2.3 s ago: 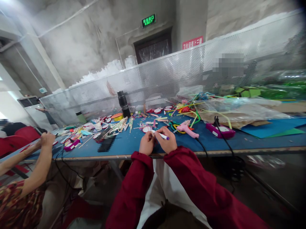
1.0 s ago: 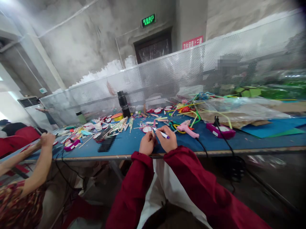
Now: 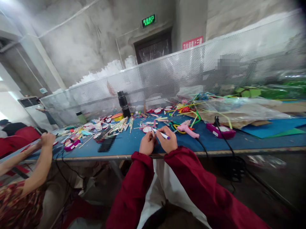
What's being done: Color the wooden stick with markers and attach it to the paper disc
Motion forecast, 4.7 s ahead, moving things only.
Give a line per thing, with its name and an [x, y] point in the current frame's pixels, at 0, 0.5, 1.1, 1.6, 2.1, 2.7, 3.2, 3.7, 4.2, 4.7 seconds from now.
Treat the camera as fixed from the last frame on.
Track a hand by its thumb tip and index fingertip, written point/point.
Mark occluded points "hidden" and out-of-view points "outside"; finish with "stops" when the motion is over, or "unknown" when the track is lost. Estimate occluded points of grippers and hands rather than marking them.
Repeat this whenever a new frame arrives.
right hand: [157, 131]/[158, 135] [157, 132]/[158, 135] [158, 131]/[159, 134] [161, 129]/[161, 130] [157, 131]/[157, 130] [156, 133]/[156, 130] [163, 129]/[159, 127] [159, 132]/[158, 134] stops

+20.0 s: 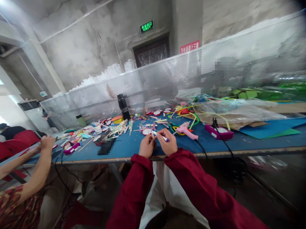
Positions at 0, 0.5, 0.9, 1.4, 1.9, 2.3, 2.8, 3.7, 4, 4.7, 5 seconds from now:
white marker with purple end: [164, 138] [163, 138] [163, 138] [163, 138] [164, 138] [164, 138] [164, 138] [163, 138] [164, 138] [166, 133] [165, 128]
right hand: [158, 134]/[158, 137] [158, 134]/[158, 137] [158, 134]/[158, 137] [158, 134]/[158, 137] [159, 133]/[158, 136] [158, 133]/[158, 136] [158, 134]/[157, 136] [157, 133]/[157, 136] [158, 133]/[158, 137] [161, 130]/[160, 133] [164, 134]/[161, 131]

